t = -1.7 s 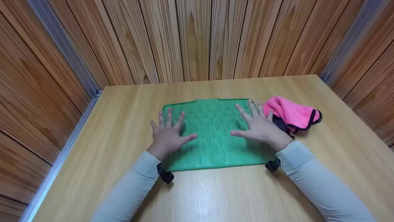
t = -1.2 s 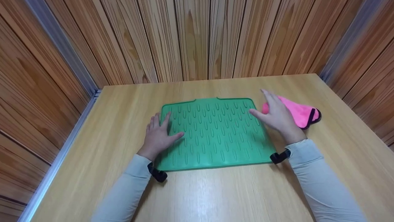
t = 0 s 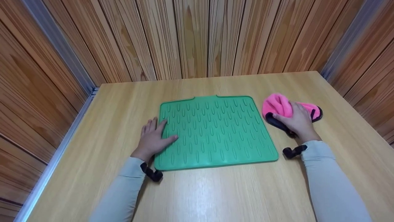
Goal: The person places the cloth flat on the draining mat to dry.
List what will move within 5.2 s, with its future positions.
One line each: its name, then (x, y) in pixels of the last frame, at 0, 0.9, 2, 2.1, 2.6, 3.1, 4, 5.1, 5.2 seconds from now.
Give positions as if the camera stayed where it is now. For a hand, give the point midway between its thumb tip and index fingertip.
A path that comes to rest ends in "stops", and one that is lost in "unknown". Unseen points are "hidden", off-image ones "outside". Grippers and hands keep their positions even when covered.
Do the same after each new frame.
pink cloth with black trim: (287, 112) (285, 112) (283, 106) (283, 105) (282, 100) (281, 98) (278, 96) (269, 96) (268, 97)
right hand: (285, 107) (286, 114) (291, 103) (292, 101) (292, 97) (292, 95) (289, 92) (279, 92) (279, 92)

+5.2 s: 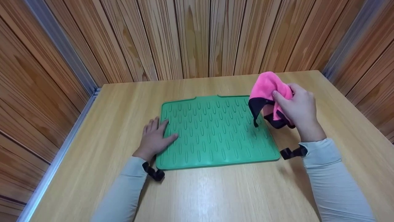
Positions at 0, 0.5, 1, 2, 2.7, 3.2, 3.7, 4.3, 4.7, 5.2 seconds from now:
pink cloth with black trim: (269, 96) (262, 96) (249, 97) (223, 97) (209, 109) (205, 114) (210, 118) stops
left hand: (174, 128) (174, 127) (174, 128) (174, 128) (174, 128) (174, 128) (177, 123) (190, 122) (199, 122) (196, 117)
right hand: (280, 91) (274, 91) (260, 92) (235, 92) (219, 107) (214, 112) (228, 106) (239, 116) (238, 122) (238, 122)

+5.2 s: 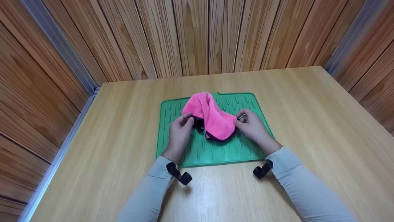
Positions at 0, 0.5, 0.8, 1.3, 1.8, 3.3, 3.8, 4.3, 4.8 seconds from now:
pink cloth with black trim: (209, 115) (210, 117) (211, 118) (210, 121) (209, 123) (210, 129) (210, 130) (210, 133) (210, 135)
left hand: (195, 116) (184, 114) (176, 113) (172, 114) (188, 123) (180, 132) (181, 137) (180, 143) (180, 146)
right hand: (238, 120) (247, 113) (251, 111) (254, 109) (244, 116) (252, 121) (252, 128) (253, 137) (251, 143)

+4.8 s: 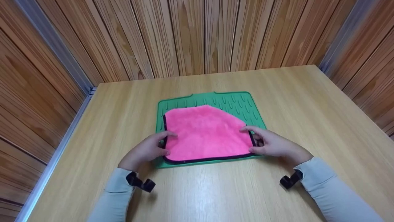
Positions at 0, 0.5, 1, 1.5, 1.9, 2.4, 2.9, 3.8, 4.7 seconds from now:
left hand: (177, 145) (173, 122) (171, 116) (169, 119) (173, 127) (174, 119) (169, 119) (173, 122) (175, 117)
right hand: (247, 141) (247, 121) (243, 116) (249, 119) (249, 136) (242, 121) (252, 112) (244, 120) (245, 112)

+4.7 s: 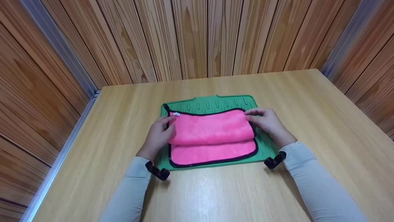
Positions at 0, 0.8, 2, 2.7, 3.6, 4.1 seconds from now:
left hand: (178, 120) (180, 108) (180, 118) (177, 135) (182, 135) (180, 139)
right hand: (247, 116) (241, 105) (242, 112) (249, 130) (242, 128) (245, 138)

